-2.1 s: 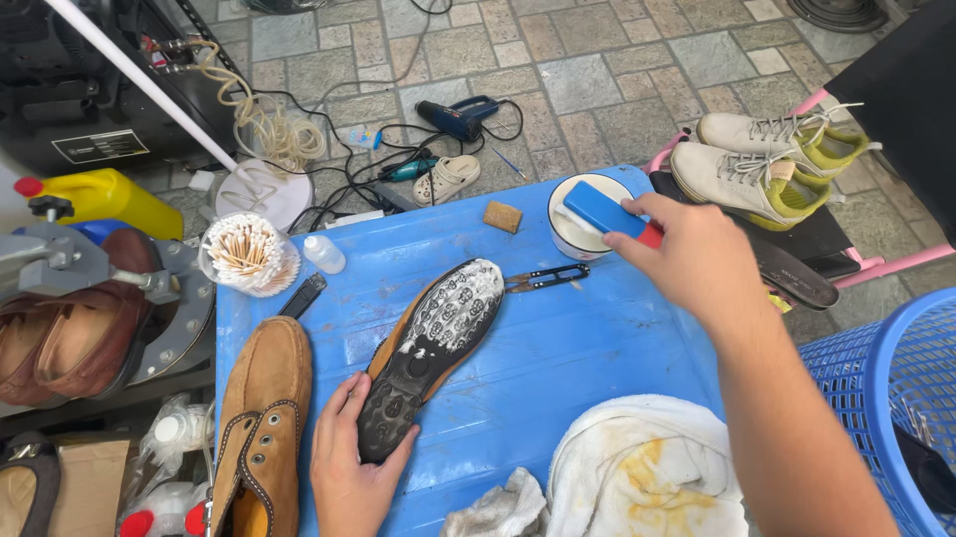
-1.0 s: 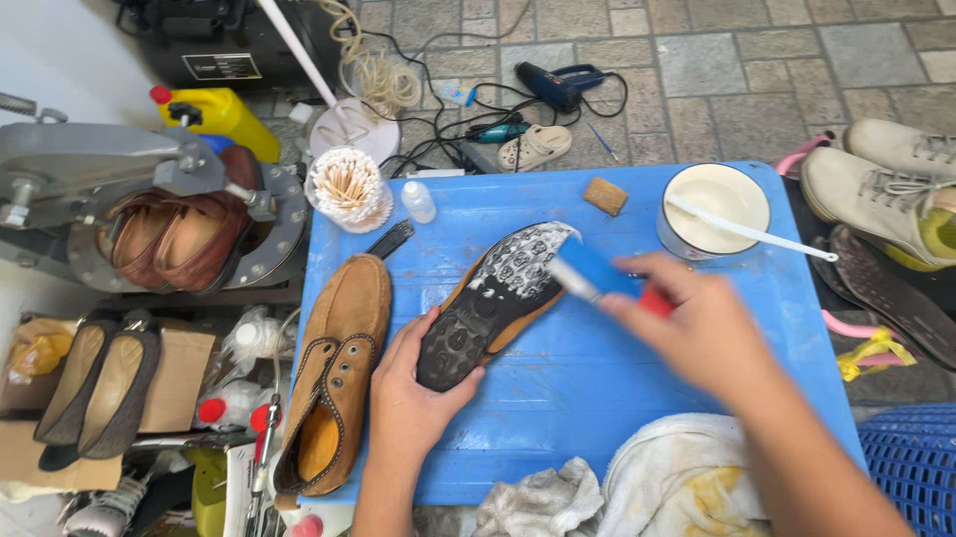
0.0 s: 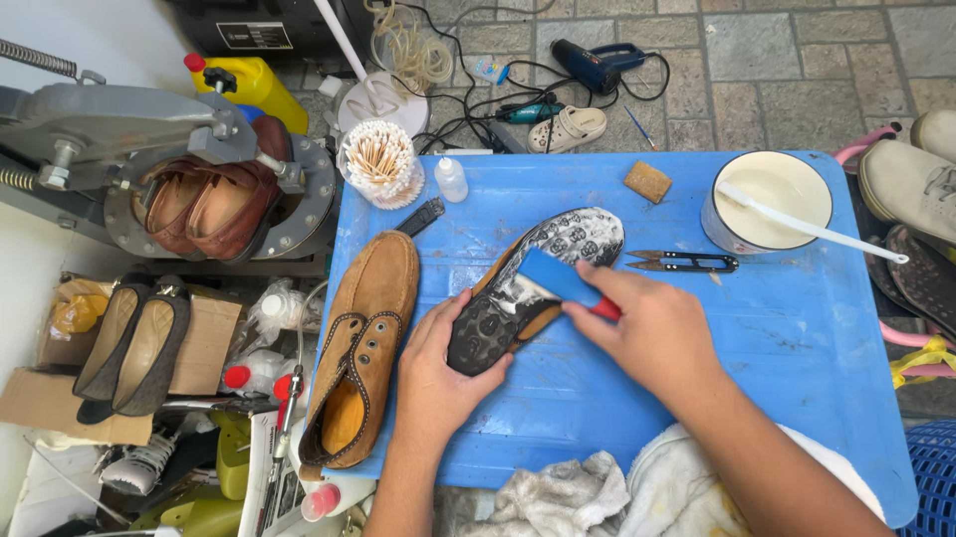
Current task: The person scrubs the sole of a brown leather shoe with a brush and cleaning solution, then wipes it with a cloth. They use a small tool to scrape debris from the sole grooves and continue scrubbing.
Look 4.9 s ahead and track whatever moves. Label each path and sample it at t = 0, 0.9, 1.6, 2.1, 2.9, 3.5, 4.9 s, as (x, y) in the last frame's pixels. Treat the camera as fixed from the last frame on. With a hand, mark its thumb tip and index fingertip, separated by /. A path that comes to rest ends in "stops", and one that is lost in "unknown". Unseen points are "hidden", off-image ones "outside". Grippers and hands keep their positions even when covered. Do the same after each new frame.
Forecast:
blue and red scrub brush: (563, 282) (544, 283) (564, 270) (520, 301) (519, 295) (564, 294) (651, 233)
right hand: (562, 313)/(575, 267) (546, 325)/(571, 279) (560, 316)/(584, 272) (528, 336)/(550, 289) (535, 332)/(545, 280) (568, 331)/(584, 285) (649, 256)/(668, 236)

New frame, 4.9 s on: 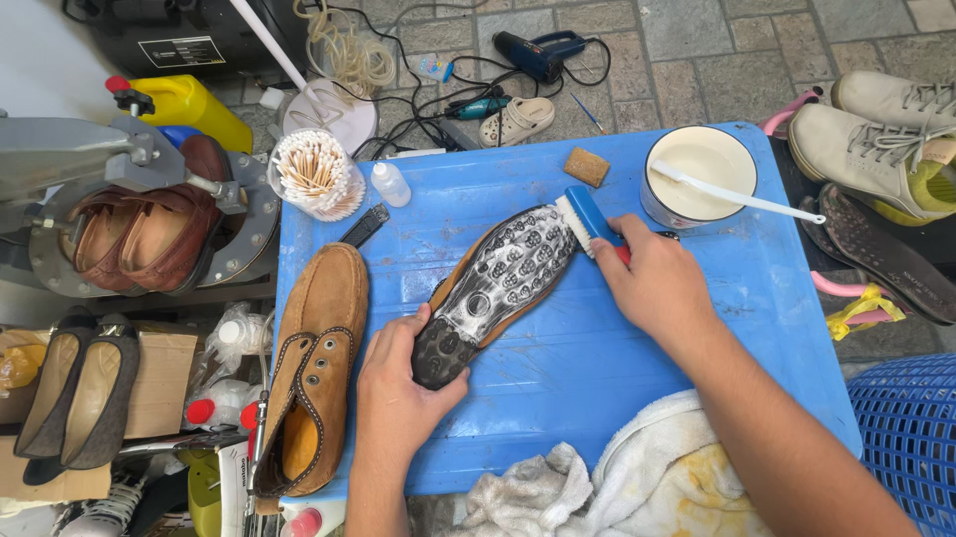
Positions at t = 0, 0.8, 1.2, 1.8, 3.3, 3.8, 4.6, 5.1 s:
blue and red scrub brush: (593, 222) (543, 255) (570, 231) (546, 258) (486, 282) (448, 302) (490, 337) (482, 330)
right hand: (593, 245)/(610, 224) (554, 281)/(565, 242) (574, 263)/(590, 226) (557, 285)/(568, 242) (499, 327)/(494, 282) (466, 339)/(455, 299) (503, 377)/(494, 327) (498, 371)/(488, 323)

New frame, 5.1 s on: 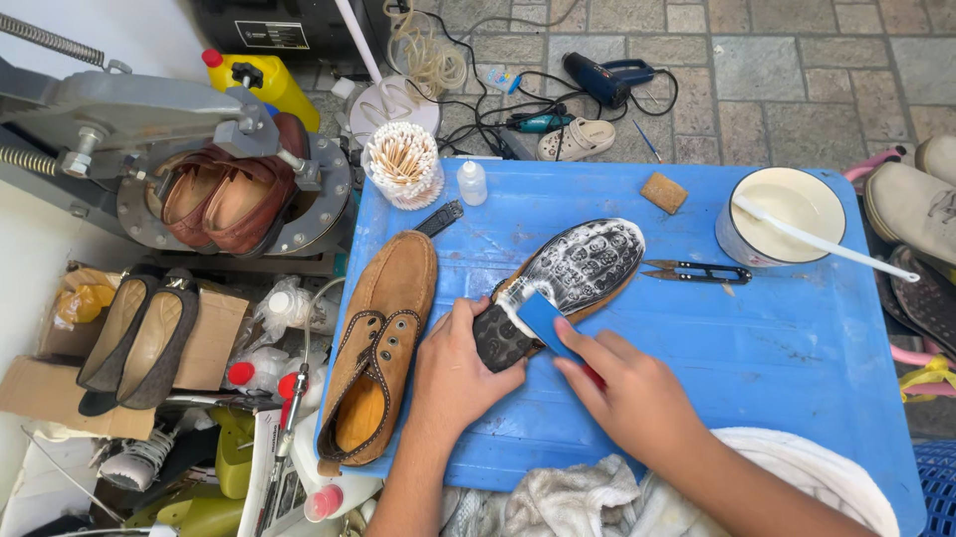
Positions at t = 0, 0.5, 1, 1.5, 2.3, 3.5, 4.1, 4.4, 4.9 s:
blue and red scrub brush: (550, 328) (540, 322) (535, 316) (537, 317) (528, 308) (581, 294) (550, 325) (582, 271) (537, 312)
brown leather shoe with black sole: (554, 289) (557, 292) (557, 296) (555, 298) (551, 309) (545, 304) (557, 302) (555, 295) (558, 290)
right hand: (561, 371)/(557, 322) (554, 366)/(552, 320) (551, 361)/(547, 311) (555, 363)/(549, 315) (546, 342)/(539, 301) (593, 328)/(596, 287) (568, 352)/(560, 303) (588, 310)/(585, 263) (558, 334)/(553, 292)

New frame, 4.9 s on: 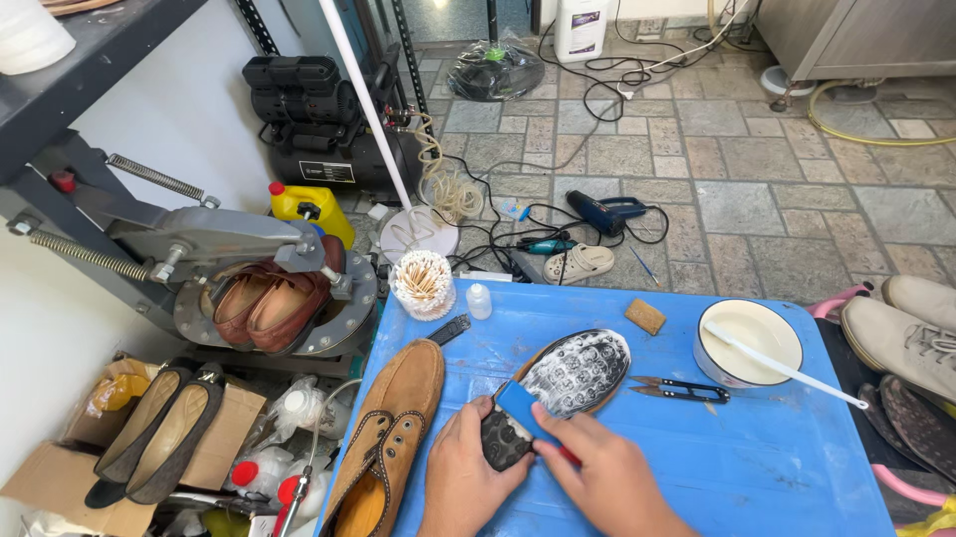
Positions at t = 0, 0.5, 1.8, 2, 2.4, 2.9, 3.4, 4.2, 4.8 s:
blue and red scrub brush: (529, 415) (595, 356) (627, 365) (581, 396) (621, 376) (632, 364) (628, 363) (587, 371) (553, 398)
right hand: (548, 437)/(544, 396) (591, 401)/(592, 366) (622, 393)/(630, 359) (598, 424)/(602, 385) (623, 406)/(630, 371) (627, 397)/(637, 368) (624, 394)/(633, 365) (594, 398)/(600, 364) (574, 416)/(576, 379)

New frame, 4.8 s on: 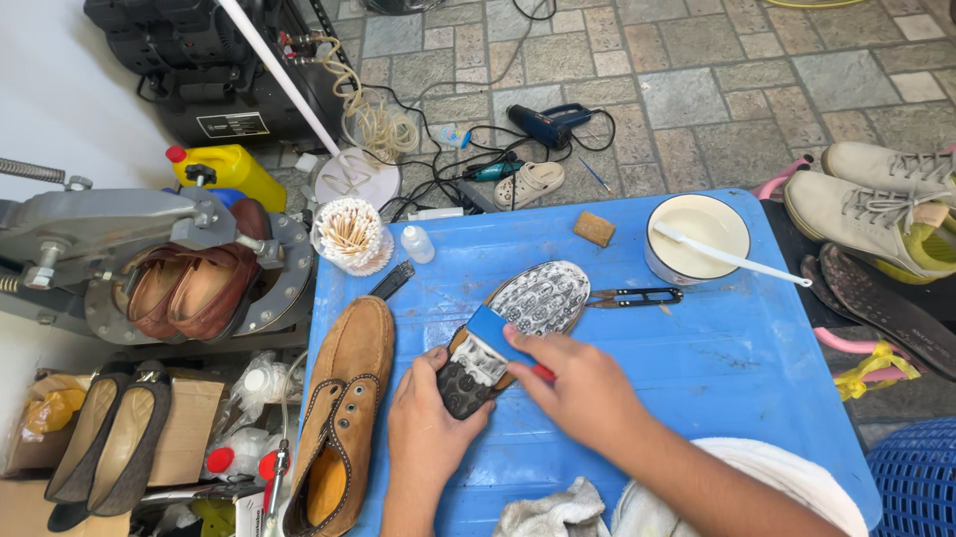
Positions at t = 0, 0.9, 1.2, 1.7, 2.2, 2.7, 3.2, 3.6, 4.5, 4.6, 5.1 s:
blue and red scrub brush: (502, 339) (561, 286) (517, 329) (507, 332) (551, 319) (509, 345) (577, 296) (584, 285) (579, 298) (598, 275) (580, 278)
right hand: (525, 353)/(523, 315) (564, 316)/(566, 282) (531, 352)/(530, 316) (523, 373)/(521, 332) (553, 355)/(553, 316) (519, 388)/(521, 348) (563, 337)/(568, 301) (575, 319)/(583, 285) (584, 324)/(590, 291) (593, 300)/(601, 272) (576, 308)/(582, 278)

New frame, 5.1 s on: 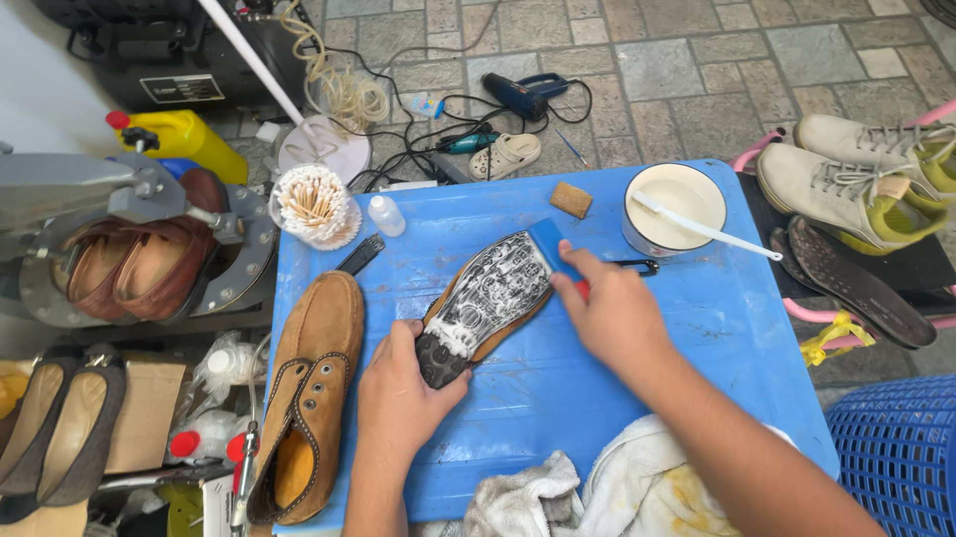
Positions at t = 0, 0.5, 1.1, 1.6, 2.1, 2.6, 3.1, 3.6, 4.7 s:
blue and red scrub brush: (556, 252) (573, 240) (527, 255) (463, 328) (488, 277) (474, 314) (503, 275) (482, 312) (509, 268)
right hand: (552, 283)/(558, 252) (575, 258)/(582, 232) (527, 284)/(530, 246) (493, 352)/(484, 309) (497, 328)/(494, 287) (498, 343)/(494, 302) (508, 323)/(510, 280) (500, 341)/(497, 300) (508, 310)/(507, 274)

